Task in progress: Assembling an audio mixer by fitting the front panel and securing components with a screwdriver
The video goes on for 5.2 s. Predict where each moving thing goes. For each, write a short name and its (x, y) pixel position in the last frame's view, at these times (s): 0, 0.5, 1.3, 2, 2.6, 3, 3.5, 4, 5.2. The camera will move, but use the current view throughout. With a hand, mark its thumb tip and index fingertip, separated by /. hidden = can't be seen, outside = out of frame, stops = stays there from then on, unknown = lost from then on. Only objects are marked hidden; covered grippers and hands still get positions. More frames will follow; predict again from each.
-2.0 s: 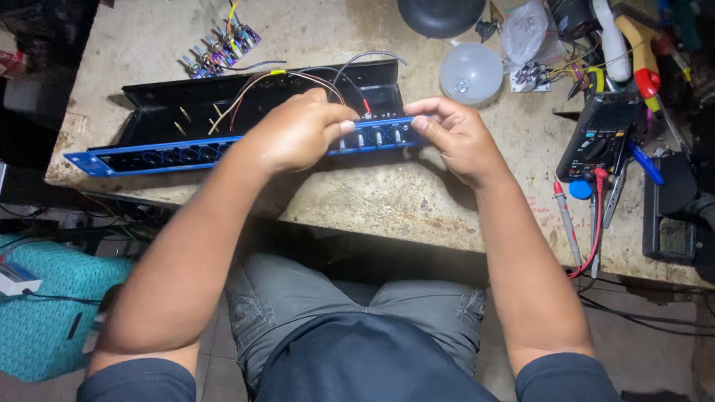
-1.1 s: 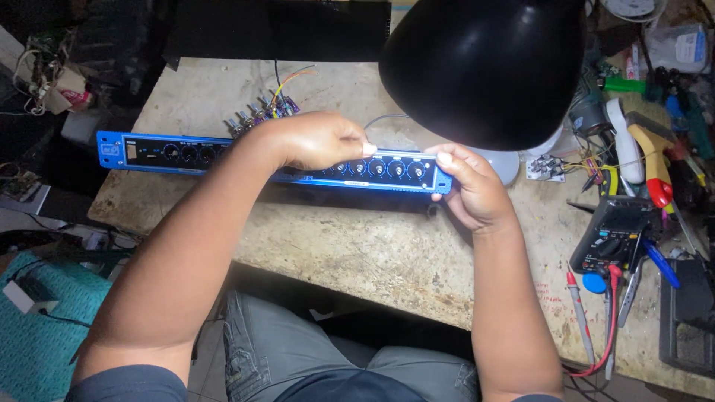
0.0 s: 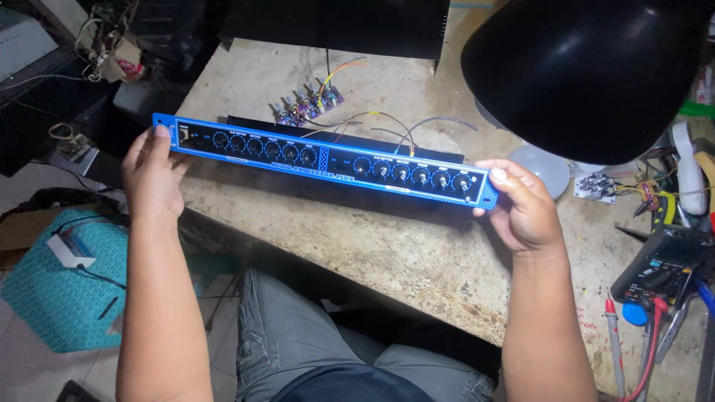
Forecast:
black mixer chassis with blue front panel: (324, 159) (326, 159) (337, 163) (342, 195) (344, 207) (333, 190) (286, 202) (320, 199) (320, 199)
left hand: (160, 129)/(162, 124) (165, 137)/(158, 126) (171, 161)/(161, 153) (183, 223)/(180, 207) (201, 265)/(191, 260) (198, 253)/(191, 251) (221, 259)/(219, 246) (247, 228)/(242, 223) (274, 294)/(270, 285)
right hand: (492, 173)/(476, 167) (498, 172)/(480, 167) (519, 158)/(500, 156) (527, 196)/(526, 204) (500, 231)/(502, 229) (480, 201)/(482, 200) (483, 229)/(497, 216) (520, 342)/(522, 335) (651, 186)/(666, 168)

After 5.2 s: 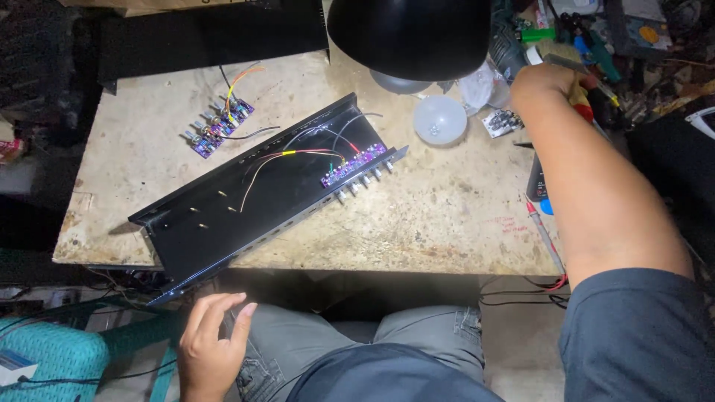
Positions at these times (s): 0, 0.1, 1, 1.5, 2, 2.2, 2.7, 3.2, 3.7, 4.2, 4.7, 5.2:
black mixer chassis with blue front panel: (266, 199) (266, 199) (266, 199) (272, 191) (278, 188) (273, 189) (269, 191) (268, 193) (269, 192) (277, 189) stops
left hand: (251, 306)/(243, 299) (249, 307)/(242, 300) (287, 303)/(281, 295) (385, 175)/(394, 136) (394, 162)/(396, 126) (391, 157)/(392, 127) (391, 158)/(393, 131) (391, 158)/(398, 136) (397, 157)/(403, 141) (405, 158)/(413, 137) (409, 150)/(410, 137) (398, 159)/(402, 143)
right hand: (533, 100)/(538, 82) (530, 100)/(540, 85) (515, 61)/(515, 78) (433, 200)/(425, 187) (432, 197)/(419, 184) (431, 197)/(418, 185) (426, 195)/(414, 183) (421, 197)/(421, 183) (430, 196)/(425, 183) stops

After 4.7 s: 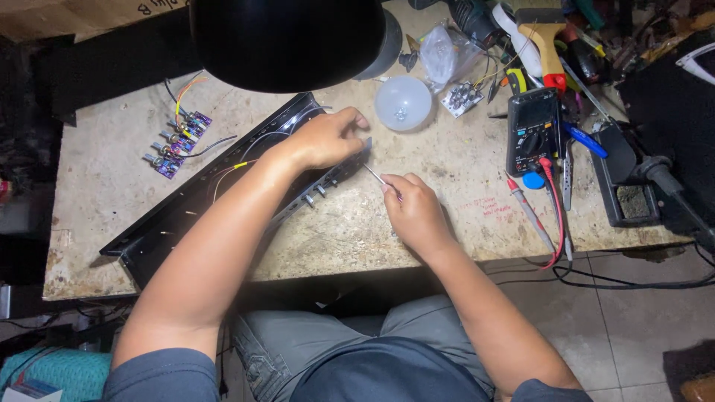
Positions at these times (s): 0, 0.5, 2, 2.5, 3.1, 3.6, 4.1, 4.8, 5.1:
black mixer chassis with blue front panel: (232, 203) (227, 206) (220, 209) (216, 211) (220, 209) (223, 207) (227, 203) stops
thin metal screwdriver: (383, 182) (380, 178) (235, 339) (233, 337) (233, 337) (227, 335) (239, 328) (229, 333) (230, 335)
left hand: (362, 143)/(364, 128) (342, 159)/(346, 140) (206, 346)/(187, 319) (202, 356)/(191, 327) (201, 355)/(194, 333) (206, 354)/(200, 334) (214, 351)/(208, 331) stops
right hand: (388, 188)/(382, 179) (389, 190)/(383, 178) (250, 357)/(241, 338) (249, 354)/(242, 338) (248, 352)/(238, 338) (249, 354)/(233, 338) (252, 340)/(245, 328) (246, 343)/(239, 334) (247, 349)/(235, 338)

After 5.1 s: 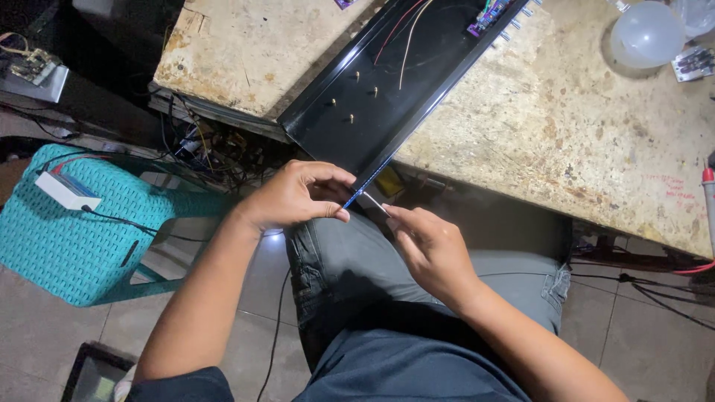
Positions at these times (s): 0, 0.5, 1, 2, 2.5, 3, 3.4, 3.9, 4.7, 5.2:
black mixer chassis with blue front panel: (425, 69) (424, 70) (426, 70) (427, 70) (372, 89) (370, 81) (356, 92) (351, 93) (359, 84) (358, 85)
thin metal screwdriver: (380, 207) (378, 209) (377, 206) (377, 202) (441, 215) (515, 191) (539, 154) (538, 143) (536, 123) (547, 121)
left hand: (347, 219)/(356, 190) (346, 217)/(354, 189) (347, 213)/(356, 188) (350, 213)/(356, 189) (251, 211)/(263, 192) (242, 134)/(250, 110) (508, 90)/(524, 63) (523, 91)/(523, 71) (537, 75)/(528, 72) (534, 76)/(524, 75)
right hand: (395, 227)/(384, 212) (389, 225)/(378, 208) (383, 217)/(375, 214) (403, 226)/(387, 209) (453, 239)/(440, 218) (518, 221)/(510, 190) (547, 181)/(535, 163) (543, 161)/(535, 147) (545, 138)/(532, 129) (555, 136)/(540, 128)

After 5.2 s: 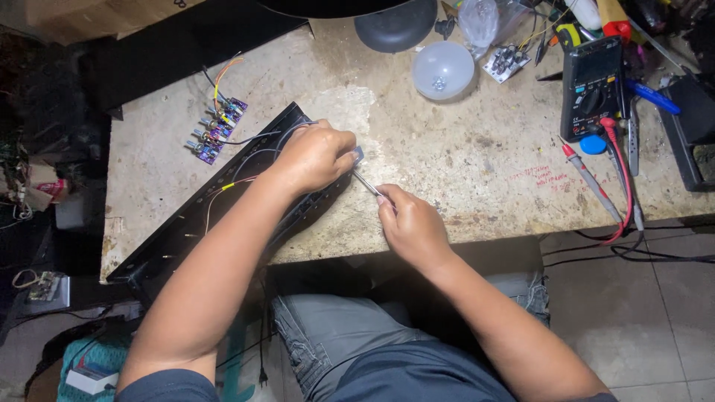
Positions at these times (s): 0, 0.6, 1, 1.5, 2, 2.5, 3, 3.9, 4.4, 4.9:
black mixer chassis with blue front panel: (232, 221) (230, 219) (228, 220) (225, 218) (224, 216) (233, 218) (234, 225) (319, 217) stops
thin metal screwdriver: (373, 190) (374, 191) (373, 190) (380, 199) (361, 182) (371, 193) (367, 189) (468, 273) (466, 250) (467, 242)
left hand: (351, 157)/(349, 155) (349, 155)/(356, 148) (349, 153)/(355, 146) (344, 150)/(350, 147) (343, 146)/(344, 145) (356, 155)/(354, 152) (366, 155)/(356, 155) (475, 218)/(478, 212) (482, 216)/(459, 137) (474, 214)/(458, 150)
right hand: (381, 202)/(376, 194) (382, 203)/(377, 195) (383, 202)/(376, 194) (385, 196)/(365, 192) (369, 201)/(365, 187) (374, 196)/(362, 184) (372, 207)/(366, 193) (472, 268)/(457, 260) (475, 258)/(458, 265) (473, 254)/(465, 269)

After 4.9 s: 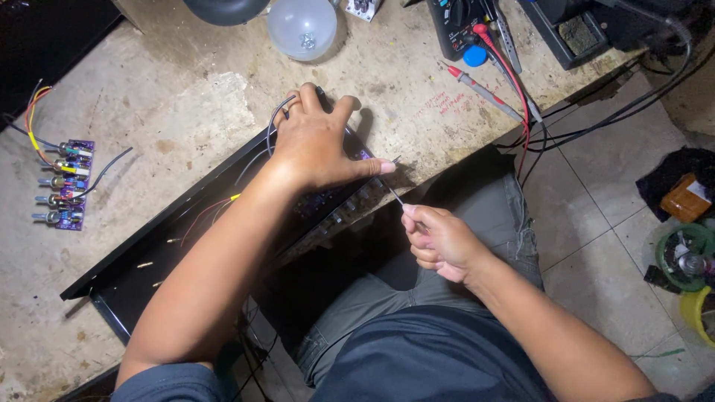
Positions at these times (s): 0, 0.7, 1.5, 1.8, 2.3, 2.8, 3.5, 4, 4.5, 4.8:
black mixer chassis with blue front panel: (237, 234) (243, 237) (248, 225) (251, 229) (243, 231) (252, 223) (248, 226) (221, 241) stops
thin metal screwdriver: (398, 200) (398, 203) (401, 197) (398, 197) (407, 217) (399, 209) (397, 208) (456, 217) (385, 193) (380, 198)
left hand: (391, 171)/(351, 110) (398, 179)/(356, 136) (398, 172)/(359, 132) (401, 176)/(359, 138) (401, 191)/(366, 147) (402, 192)/(366, 140) (399, 190)/(359, 143) (369, 205)/(347, 169) (333, 252)/(316, 229) (330, 247)/(316, 229)
right hand: (408, 209)/(406, 227) (409, 213)/(402, 229) (406, 207)/(416, 231) (405, 205)/(407, 228) (408, 216)/(414, 242) (407, 213)/(419, 244) (402, 213)/(414, 245) (422, 231)/(431, 222) (388, 213)/(371, 186) (383, 211)/(371, 188)

